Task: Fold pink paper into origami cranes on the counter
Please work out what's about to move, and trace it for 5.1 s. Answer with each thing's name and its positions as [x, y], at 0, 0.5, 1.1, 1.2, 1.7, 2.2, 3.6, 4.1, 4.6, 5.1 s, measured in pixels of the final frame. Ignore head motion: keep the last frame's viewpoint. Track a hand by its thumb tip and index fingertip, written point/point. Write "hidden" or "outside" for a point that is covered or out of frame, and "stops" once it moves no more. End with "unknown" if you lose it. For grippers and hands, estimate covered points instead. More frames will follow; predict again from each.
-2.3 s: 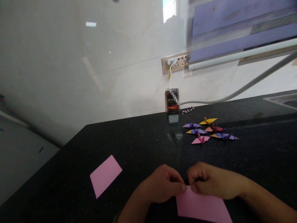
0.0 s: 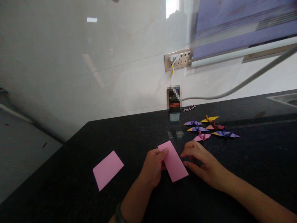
pink origami paper: [173, 162] [176, 165] [178, 156] [178, 156] [180, 159] [181, 159] [184, 168] [180, 163] [182, 164] [178, 158]
left hand: [168, 148]/[174, 151] [174, 151]/[180, 154] [178, 152]/[184, 151] [181, 155]/[184, 151] [179, 153]/[183, 153] [180, 154]/[185, 155] [181, 160]/[182, 168] [176, 156]/[179, 163] [179, 157]/[182, 161] [176, 156]/[180, 159]
right hand: [187, 163]/[181, 159] [185, 167]/[177, 164] [184, 155]/[189, 164] [184, 154]/[190, 164] [185, 154]/[183, 154] [185, 153]/[186, 158] [184, 157]/[186, 165] [185, 156]/[186, 162] [188, 160]/[190, 165] [187, 160]/[186, 160]

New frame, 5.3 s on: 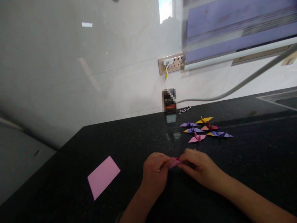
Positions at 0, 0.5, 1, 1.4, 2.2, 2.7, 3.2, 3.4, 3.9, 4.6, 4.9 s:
pink origami paper: [174, 162] [175, 167] [175, 167] [174, 167] [174, 165] [185, 168] [185, 173] [186, 174] [183, 170] [182, 174] [179, 170]
left hand: [171, 160]/[175, 163] [173, 163]/[176, 169] [172, 161]/[175, 166] [170, 160]/[173, 165] [168, 158]/[172, 162] [178, 168]/[180, 175] [178, 166]/[180, 178] [179, 167]/[180, 181] [177, 164]/[177, 177] [177, 164]/[180, 174] [175, 161]/[178, 168]
right hand: [181, 165]/[179, 165] [178, 162]/[179, 161] [180, 162]/[179, 168] [181, 161]/[181, 168] [181, 158]/[183, 165] [183, 153]/[184, 158] [180, 157]/[183, 163] [180, 157]/[184, 165] [180, 157]/[182, 163] [178, 160]/[186, 169] [179, 160]/[181, 167]

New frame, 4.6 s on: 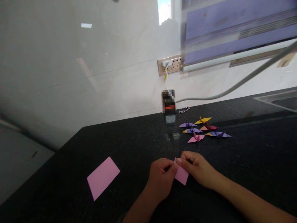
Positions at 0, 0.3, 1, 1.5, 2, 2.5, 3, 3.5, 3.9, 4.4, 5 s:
pink origami paper: [181, 173] [178, 170] [174, 163] [179, 172] [180, 165] [174, 160] [179, 162] stops
left hand: [177, 163]/[179, 174] [174, 161]/[177, 168] [171, 157]/[173, 163] [177, 163]/[177, 171] [175, 161]/[179, 165] [170, 157]/[173, 164] [170, 156]/[174, 152] [174, 160]/[176, 153] [173, 161]/[176, 153] [175, 161]/[176, 153] [175, 163]/[174, 152]
right hand: [178, 160]/[186, 168] [179, 160]/[180, 166] [178, 157]/[178, 163] [178, 160]/[178, 166] [180, 156]/[182, 163] [175, 164]/[179, 172] [181, 154]/[180, 164] [182, 152]/[180, 163] [182, 152]/[180, 162] [181, 153]/[180, 163] [181, 153]/[181, 164]

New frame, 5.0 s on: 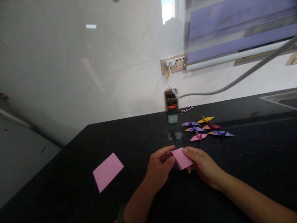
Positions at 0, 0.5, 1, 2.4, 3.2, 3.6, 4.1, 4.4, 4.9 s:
pink origami paper: [182, 159] [178, 164] [178, 163] [173, 166] [173, 166] [173, 168] stops
left hand: [177, 158]/[176, 149] [172, 158]/[174, 159] [174, 157]/[177, 160] [172, 156]/[174, 158] [172, 155]/[174, 157] [174, 156]/[174, 160] stops
right hand: [183, 149]/[183, 160] [180, 164]/[177, 151] [181, 157]/[179, 159] [186, 169]/[175, 164] [187, 169]/[176, 165] [186, 170]/[177, 167] [181, 162]/[178, 162] [180, 162]/[180, 167] [180, 161]/[181, 168]

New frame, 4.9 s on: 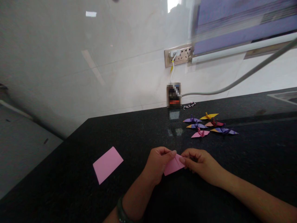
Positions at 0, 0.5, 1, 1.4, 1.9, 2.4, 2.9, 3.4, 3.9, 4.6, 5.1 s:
pink origami paper: [174, 165] [174, 164] [175, 165] [175, 168] [175, 163] [175, 163] [177, 169] [179, 167] [180, 163] [184, 169] [179, 169]
left hand: [176, 151]/[174, 157] [172, 147]/[173, 157] [174, 148]/[174, 159] [178, 155]/[176, 159] [174, 151]/[173, 155] [175, 151]/[173, 155] [183, 161]/[180, 161] [182, 158]/[180, 165] [177, 153]/[178, 158] [186, 162]/[184, 167] [181, 160]/[179, 163]
right hand: [181, 158]/[182, 164] [182, 157]/[183, 164] [182, 158]/[183, 164] [182, 159]/[183, 164] [182, 158]/[184, 164] [183, 157]/[185, 162] [182, 162]/[185, 167] [183, 162]/[190, 167] [186, 158]/[193, 164] [183, 161]/[186, 165] [191, 153]/[196, 160]

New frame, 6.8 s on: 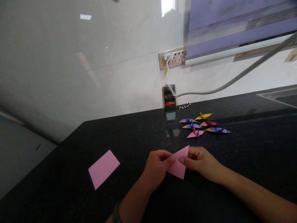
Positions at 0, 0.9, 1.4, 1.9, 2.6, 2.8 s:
pink origami paper: [179, 164] [180, 166] [180, 152] [175, 154] [175, 162] [174, 164]
left hand: [176, 156]/[177, 161] [176, 159]/[178, 163] [172, 150]/[171, 149] [172, 153]/[174, 157] stops
right hand: [179, 160]/[180, 164] [187, 148]/[192, 155] [187, 155]/[184, 156] [185, 161]/[180, 153] [186, 157]/[176, 153] [186, 160]/[176, 157]

